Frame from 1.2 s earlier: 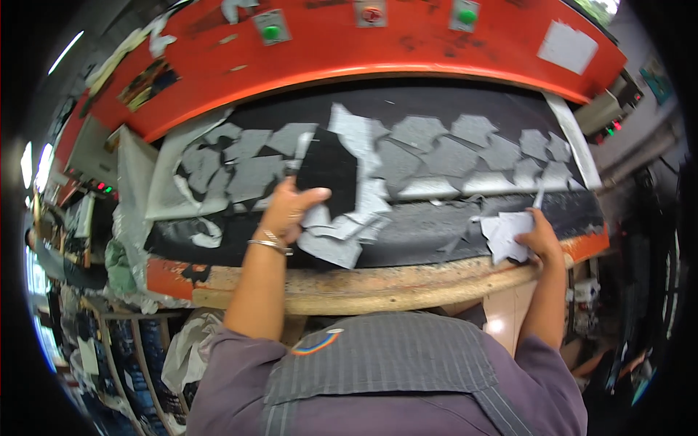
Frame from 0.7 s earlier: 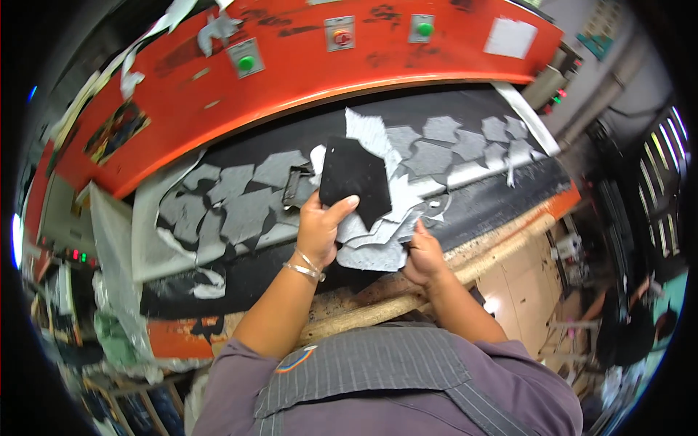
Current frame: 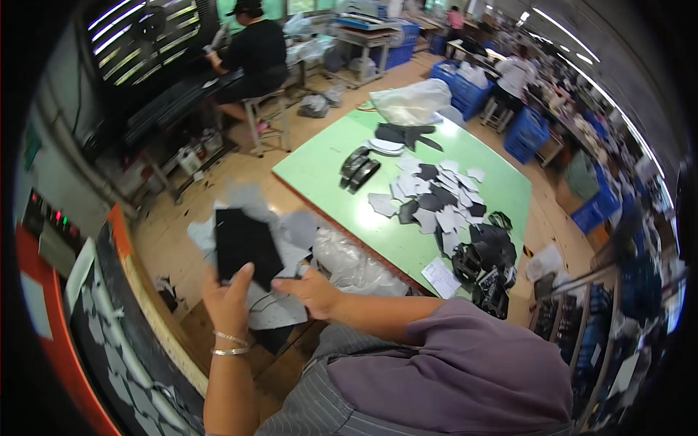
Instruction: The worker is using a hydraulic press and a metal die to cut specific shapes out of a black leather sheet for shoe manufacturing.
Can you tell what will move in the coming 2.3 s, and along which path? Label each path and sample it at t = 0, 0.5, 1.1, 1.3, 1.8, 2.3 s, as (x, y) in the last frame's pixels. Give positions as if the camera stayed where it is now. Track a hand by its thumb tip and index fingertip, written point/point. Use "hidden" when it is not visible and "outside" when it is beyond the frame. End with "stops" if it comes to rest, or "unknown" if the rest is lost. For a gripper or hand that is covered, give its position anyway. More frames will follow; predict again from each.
stack of black and grey cut leather pieces: (253, 257) (447, 183) hidden hidden hidden hidden
black leather sheet with cutouts: (96, 365) (96, 365) (96, 365) (96, 365) outside outside
left hand: (249, 264)/(235, 251) (400, 173)/(395, 148) outside outside outside outside
right hand: (274, 284)/(270, 266) (468, 184)/(463, 181) (256, 151)/(254, 143) (152, 257)/(148, 254) (125, 326)/(121, 306) (127, 311)/(126, 292)

